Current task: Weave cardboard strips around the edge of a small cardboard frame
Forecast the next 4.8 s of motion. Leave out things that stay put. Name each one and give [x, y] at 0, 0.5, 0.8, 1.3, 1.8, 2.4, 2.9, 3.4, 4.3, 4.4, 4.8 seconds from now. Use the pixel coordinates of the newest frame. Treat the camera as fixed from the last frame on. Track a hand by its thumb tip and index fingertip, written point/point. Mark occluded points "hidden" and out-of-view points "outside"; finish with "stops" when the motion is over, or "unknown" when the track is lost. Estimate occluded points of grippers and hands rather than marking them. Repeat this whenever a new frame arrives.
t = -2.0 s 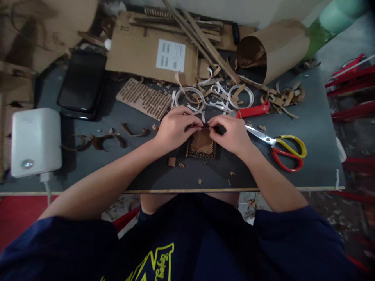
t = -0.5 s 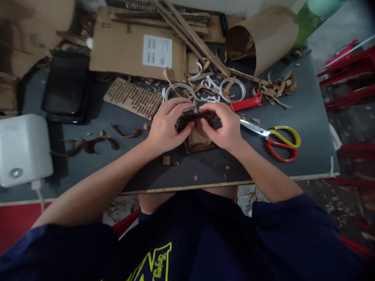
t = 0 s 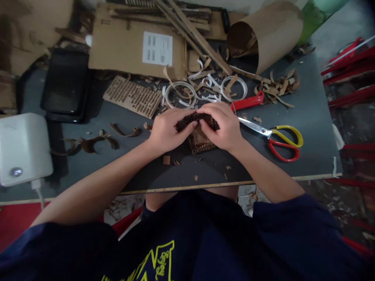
small rectangular cardboard frame: [200, 133] [201, 135] [200, 131] [199, 129] [195, 113] [200, 117] [194, 114] [195, 110] [190, 109] [191, 110] [202, 125]
left hand: [194, 122]/[197, 110] [193, 122]/[196, 115] [190, 118]/[193, 110] [192, 118]/[193, 107] [182, 106]/[179, 100] [189, 112]/[188, 94] [173, 99]/[174, 92] unknown
right hand: [203, 120]/[194, 113] [203, 121]/[196, 117] [203, 119]/[194, 108] [205, 115]/[196, 110] [204, 116]/[207, 97] [207, 113]/[205, 93] [200, 130]/[234, 64] [199, 132]/[224, 68] [198, 124]/[194, 123] [198, 123]/[194, 121] [217, 125]/[215, 100]

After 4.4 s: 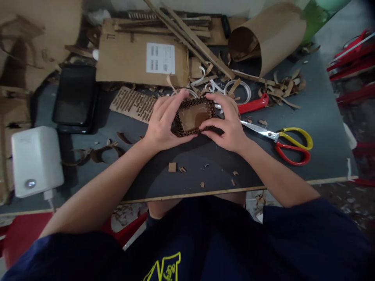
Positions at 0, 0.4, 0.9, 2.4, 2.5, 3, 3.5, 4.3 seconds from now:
small rectangular cardboard frame: [195, 117] [206, 132] [207, 140] stops
long cardboard strip with white label: [204, 45] [204, 45] [204, 45] [196, 41] [195, 41] [200, 71] [215, 94] [202, 68]
ridged corrugated cardboard sheet: [136, 105] [136, 105] [136, 105] [136, 105] [136, 105] [136, 105] [136, 105] [146, 118]
left hand: [196, 143]/[186, 93] [206, 157]/[199, 102] [169, 108]/[171, 99] [160, 108]/[165, 111] [160, 108]/[165, 111] [134, 73]/[139, 65] [177, 119]/[181, 106] [164, 119]/[142, 93]
right hand: [203, 129]/[199, 128] [223, 133]/[219, 107] [223, 109]/[223, 92] [215, 77]/[216, 75] [214, 77]/[216, 72] [256, 73]/[246, 62] [262, 78]/[257, 72] [198, 112]/[193, 96]

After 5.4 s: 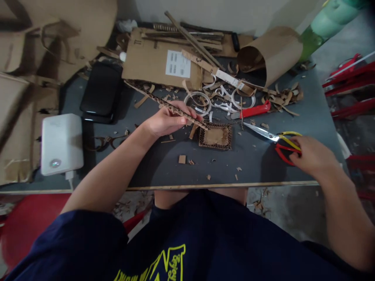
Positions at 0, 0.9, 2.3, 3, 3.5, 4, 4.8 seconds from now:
ridged corrugated cardboard sheet: [167, 105] [188, 91] [184, 85] [182, 86] [183, 86] [186, 92] [187, 96]
red and yellow scissors: [277, 140] [242, 140] [234, 139] stops
left hand: [188, 123]/[189, 116] [197, 110]/[192, 107] [194, 109]/[190, 106] [193, 111]/[192, 101] [196, 114]/[193, 105] [200, 114]/[196, 108] [198, 117]/[196, 109]
right hand: [289, 157]/[288, 148] [239, 163]/[235, 153] [227, 166]/[236, 154] [223, 169]/[228, 150] [224, 169]/[231, 149] [224, 150]/[251, 159] [223, 153]/[234, 156]

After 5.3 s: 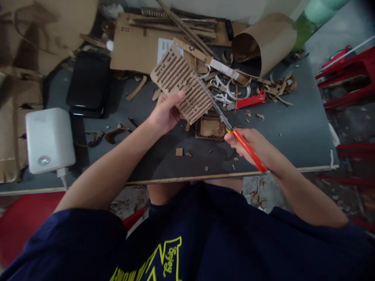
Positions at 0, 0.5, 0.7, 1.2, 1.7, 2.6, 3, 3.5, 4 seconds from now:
ridged corrugated cardboard sheet: [182, 84] [185, 96] [187, 97] [187, 101] [186, 106] [185, 103] [185, 105] [188, 108] [190, 109]
red and yellow scissors: [231, 130] [238, 133] [242, 132] [238, 132] [237, 133] [238, 131] [238, 132] [238, 136] [239, 140]
left hand: [185, 94]/[186, 91] [179, 88]/[171, 88] [179, 90]/[173, 91] [181, 92]/[174, 93] [179, 100]/[177, 97] [180, 100]/[175, 92] [182, 102]/[179, 95] [186, 106]/[182, 100] [190, 109]/[184, 102]
right hand: [220, 135]/[239, 147] [228, 144]/[242, 148] [230, 147]/[239, 144] [226, 139]/[247, 147] [225, 141]/[246, 145] [228, 146]/[236, 143] [228, 147]/[236, 146] [227, 147]/[241, 147] [239, 149]/[245, 152]

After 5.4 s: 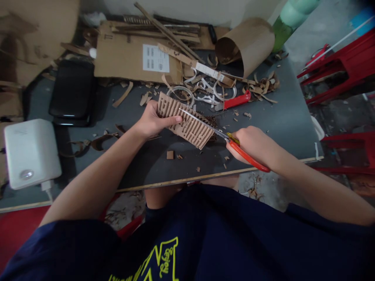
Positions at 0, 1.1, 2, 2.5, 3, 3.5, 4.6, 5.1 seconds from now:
red and yellow scissors: [229, 140] [225, 139] [219, 137] [218, 137] [217, 131] [212, 129] [211, 115] [211, 116]
left hand: [183, 120]/[178, 114] [187, 123]/[181, 118] [186, 124]/[180, 118] [188, 127]/[182, 121] [186, 125]/[182, 117] [181, 119]/[176, 112] [181, 115]/[180, 114] [182, 117]/[181, 113]
right hand: [228, 146]/[238, 152] [215, 144]/[233, 150] [202, 143]/[228, 149] [199, 148]/[225, 148] [198, 142]/[229, 142] [195, 136]/[222, 141] [194, 117]/[216, 138] [194, 117]/[222, 140]

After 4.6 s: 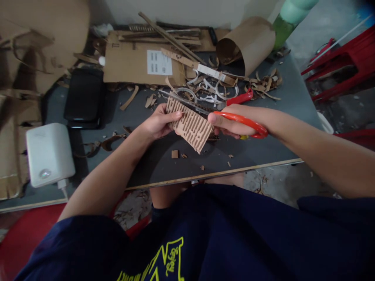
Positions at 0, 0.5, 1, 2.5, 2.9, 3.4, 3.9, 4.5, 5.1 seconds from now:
ridged corrugated cardboard sheet: [189, 125] [190, 126] [189, 124] [145, 63] stops
red and yellow scissors: [213, 113] [213, 114] [212, 115] [252, 114] stops
short thin corrugated cardboard strip: hidden hidden hidden [201, 118] [196, 114] [200, 103] [199, 97] [208, 93] [195, 88]
left hand: [184, 115]/[183, 115] [185, 116]/[184, 113] [182, 118]/[183, 115] [179, 108]/[185, 95] [177, 106]/[180, 98] [188, 106]/[188, 103] [187, 107]/[186, 98] [189, 114]/[198, 104] [191, 113]/[194, 105]
right hand: [197, 116]/[219, 136] [197, 116]/[225, 138] [196, 118]/[226, 137] [259, 113]/[258, 110] [204, 116]/[202, 115] [213, 99]/[207, 102] [211, 103]/[210, 89] [196, 112]/[194, 109] [198, 112]/[194, 111]

